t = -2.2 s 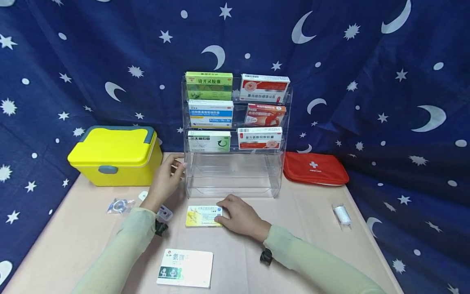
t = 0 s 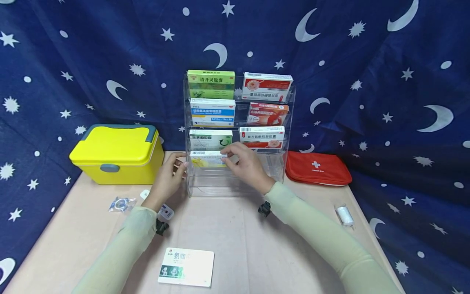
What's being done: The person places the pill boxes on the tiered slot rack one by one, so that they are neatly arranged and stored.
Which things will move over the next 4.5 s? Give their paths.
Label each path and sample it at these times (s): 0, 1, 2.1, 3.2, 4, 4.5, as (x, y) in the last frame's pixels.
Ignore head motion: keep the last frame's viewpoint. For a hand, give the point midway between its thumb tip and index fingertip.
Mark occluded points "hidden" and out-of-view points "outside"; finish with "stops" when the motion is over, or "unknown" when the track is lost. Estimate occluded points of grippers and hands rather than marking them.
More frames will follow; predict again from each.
white pill box with green pictures: (187, 267) (187, 267) (187, 267) (198, 238) (207, 227) (230, 192)
right hand: (225, 157) (266, 131) (239, 199) (216, 233) (224, 227) (251, 192)

